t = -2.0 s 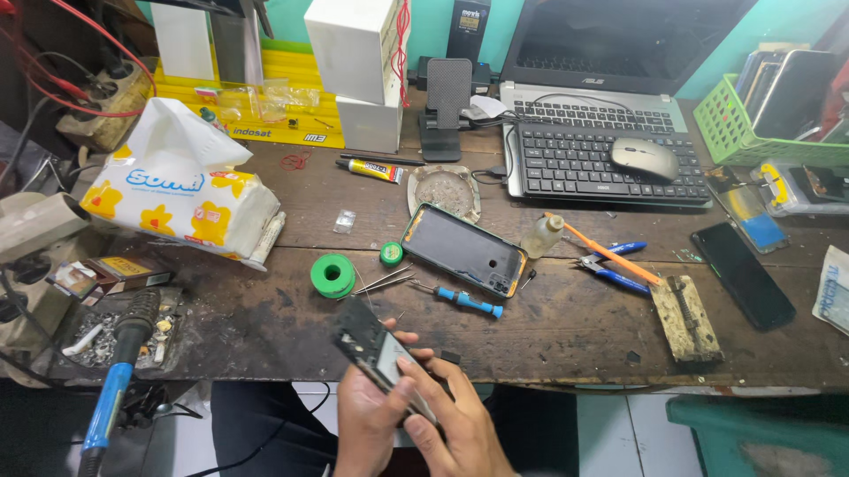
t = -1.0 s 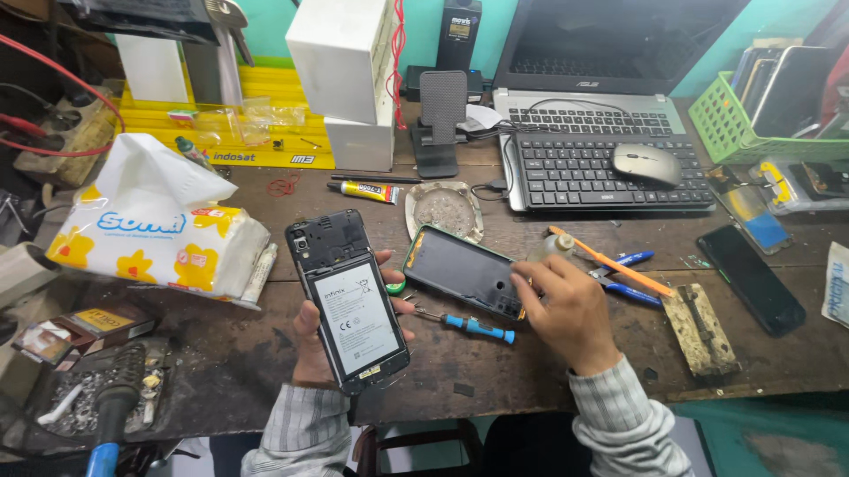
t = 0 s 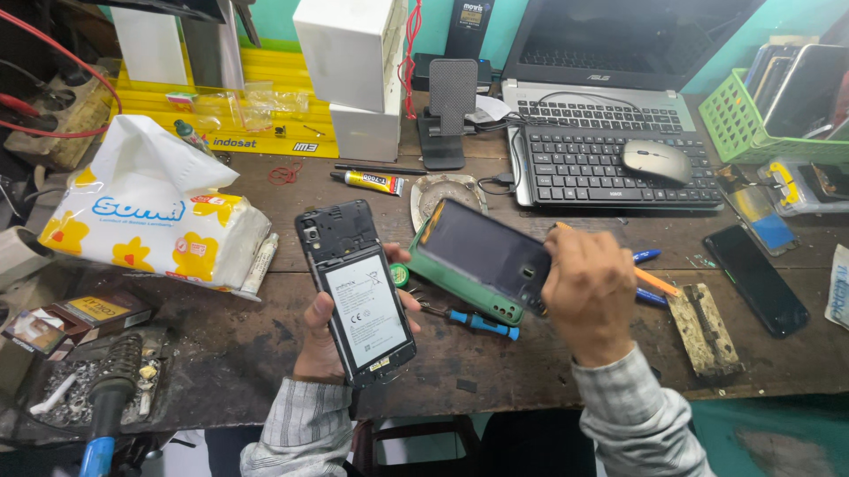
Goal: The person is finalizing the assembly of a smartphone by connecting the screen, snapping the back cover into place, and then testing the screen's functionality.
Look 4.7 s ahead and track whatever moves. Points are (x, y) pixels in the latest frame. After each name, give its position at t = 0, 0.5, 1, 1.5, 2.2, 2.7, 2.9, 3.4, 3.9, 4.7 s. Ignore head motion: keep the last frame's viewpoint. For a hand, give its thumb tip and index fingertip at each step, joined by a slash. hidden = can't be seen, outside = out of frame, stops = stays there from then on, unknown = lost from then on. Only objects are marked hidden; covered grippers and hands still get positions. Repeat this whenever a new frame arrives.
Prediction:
black phone back cover: (486, 254) (436, 244) (427, 237) (425, 231) (420, 228) stops
left hand: (322, 310)/(397, 252) (320, 322)/(397, 260) (327, 299)/(385, 255) (333, 318)/(384, 259) (357, 338)/(386, 267) (368, 347)/(383, 270) (368, 345)/(391, 270) (367, 342)/(389, 268) (370, 343)/(386, 266) (361, 340)/(383, 269)
right hand: (553, 249)/(553, 250) (478, 206)/(477, 210) (507, 206)/(505, 204) (439, 273)/(439, 257) (443, 261)/(440, 266) (452, 252)/(450, 259) (449, 256)/(446, 261) (440, 265)/(442, 261) (440, 264)/(443, 270) (436, 269)/(441, 263)

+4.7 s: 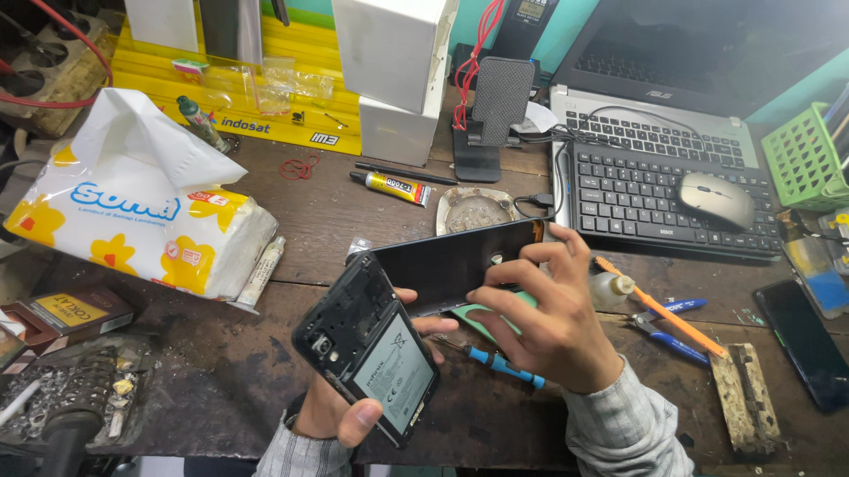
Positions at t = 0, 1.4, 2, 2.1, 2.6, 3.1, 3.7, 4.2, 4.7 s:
black phone back cover: (455, 266) (451, 268) (447, 263) (449, 265) (454, 277) (449, 265) (444, 261) (450, 262) (424, 238)
left hand: (380, 412)/(409, 307) (371, 409)/(399, 298) (371, 410)/(399, 299) (374, 407)/(402, 307) (380, 414)/(397, 302) (368, 408)/(395, 302) (365, 406)/(382, 297) (374, 410)/(392, 299) (384, 384)/(385, 286)
right hand: (469, 313)/(477, 307) (492, 298)/(493, 314) (480, 310)/(499, 303) (478, 311)/(488, 306) (466, 322)/(472, 326) (469, 329)/(475, 311) (477, 305)/(474, 311) (464, 314)/(472, 308) (511, 364)/(516, 344)

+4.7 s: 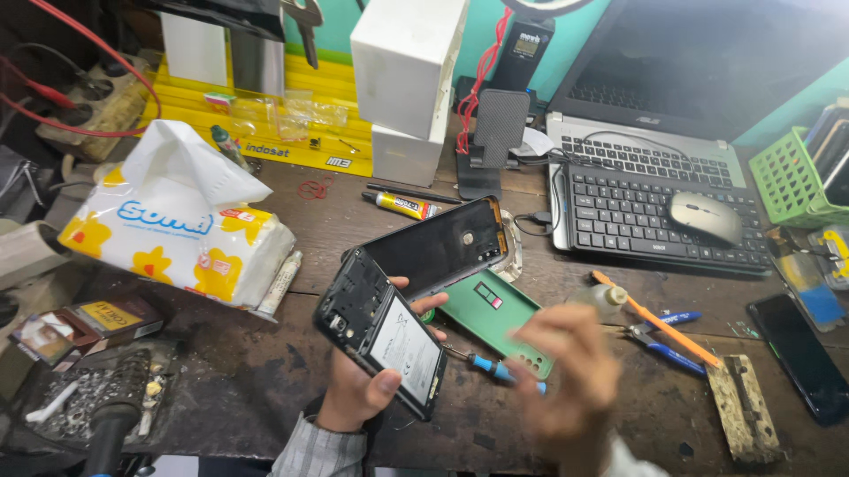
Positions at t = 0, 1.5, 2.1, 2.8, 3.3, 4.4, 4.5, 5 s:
black smartphone: (381, 334) (476, 265) (443, 290) (477, 284) (558, 253) (472, 289) (470, 291) (455, 295)
black phone back cover: (432, 248) (432, 278) (427, 341) (400, 294) (401, 293) (447, 309) (448, 309) (445, 300)
left hand: (397, 378)/(397, 292) (410, 409)/(422, 288) (363, 254)/(437, 235) (359, 232)/(417, 241) (366, 241)/(428, 244) (442, 284)/(447, 249) stops
right hand: (513, 362)/(517, 344) (494, 290)/(471, 280) (474, 298)/(474, 314) (510, 296)/(483, 288) (563, 283)/(518, 240) (482, 322)/(474, 300) (480, 324)/(475, 283) (462, 323)/(456, 283)

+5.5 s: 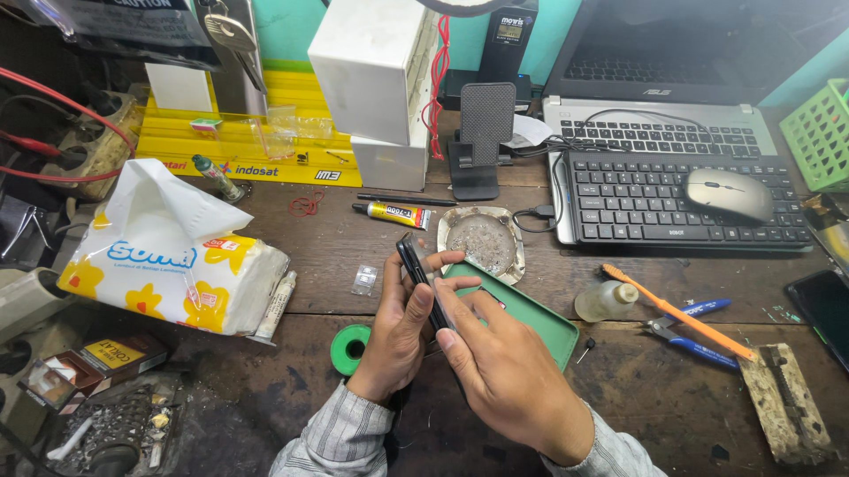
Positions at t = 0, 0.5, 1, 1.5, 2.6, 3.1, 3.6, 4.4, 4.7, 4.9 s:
black smartphone: (427, 298) (431, 333) (457, 368) (444, 356) (411, 298) (421, 301) (437, 304) (434, 309) (410, 321) (400, 344)
left hand: (425, 295)/(431, 260) (439, 308)/(456, 267) (480, 349)/(514, 347) (462, 341)/(488, 277) (379, 292)/(349, 270) (420, 323)/(358, 275) (390, 327)/(375, 280) (367, 318)/(361, 272) (316, 316)/(355, 253) (294, 355)/(338, 270)
right hand: (443, 344)/(434, 301) (495, 280)/(477, 263) (464, 278)/(453, 289) (482, 276)/(474, 276) (475, 361)/(487, 343) (459, 356)/(470, 339) (471, 344)/(473, 341) (518, 347)/(510, 304) (571, 283)/(536, 292) (538, 292)/(498, 327)

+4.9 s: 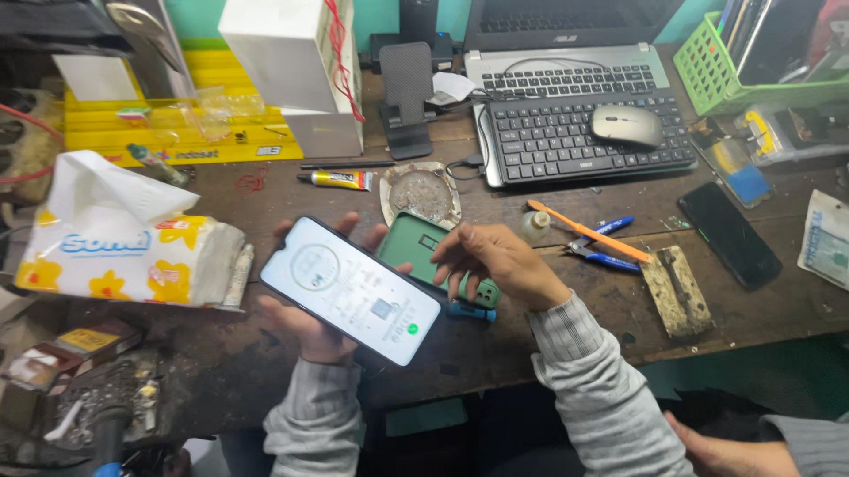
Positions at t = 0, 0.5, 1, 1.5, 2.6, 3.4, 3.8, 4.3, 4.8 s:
black smartphone: (350, 291) (311, 322) (331, 324) (280, 186) (298, 164) (269, 191) (284, 183) (297, 174) (317, 184)
left hand: (256, 311)/(286, 237) (208, 352)/(241, 272) (232, 312)/(305, 250) (189, 156)/(255, 112) (220, 110)/(291, 79) (190, 153)/(270, 123) (207, 146)/(271, 104) (223, 136)/(283, 98) (251, 146)/(327, 121)
right hand: (461, 231)/(434, 267) (459, 230)/(434, 227) (528, 61)/(506, 66) (466, 49)/(452, 52) (537, 26)/(526, 28) (531, 39)/(520, 42) (540, 52)/(525, 55) (543, 57)/(523, 40) (552, 69)/(535, 61)

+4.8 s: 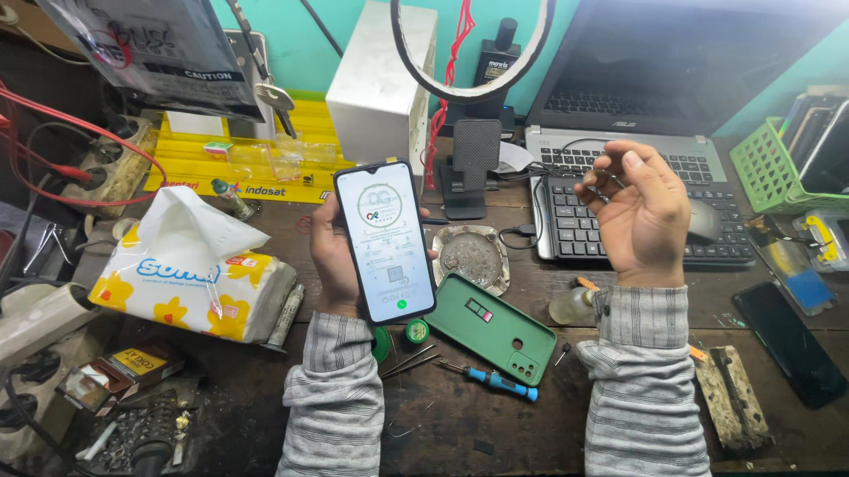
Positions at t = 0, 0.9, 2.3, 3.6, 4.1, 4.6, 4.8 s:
black smartphone: (385, 242) (396, 241) (412, 223) (452, 230) (431, 187) (411, 224) (423, 237)
left hand: (333, 202)/(403, 184) (357, 218)/(406, 200) (374, 214)/(367, 192) (430, 233)/(416, 222) (455, 222)/(355, 173) (456, 240)/(357, 164) (462, 259)/(387, 172)
right hand: (630, 167)/(613, 157) (597, 162)/(583, 158) (483, 232)/(477, 216) (476, 228)/(476, 220) (463, 202)/(464, 190) (459, 222)/(444, 218) (465, 223)/(455, 216)

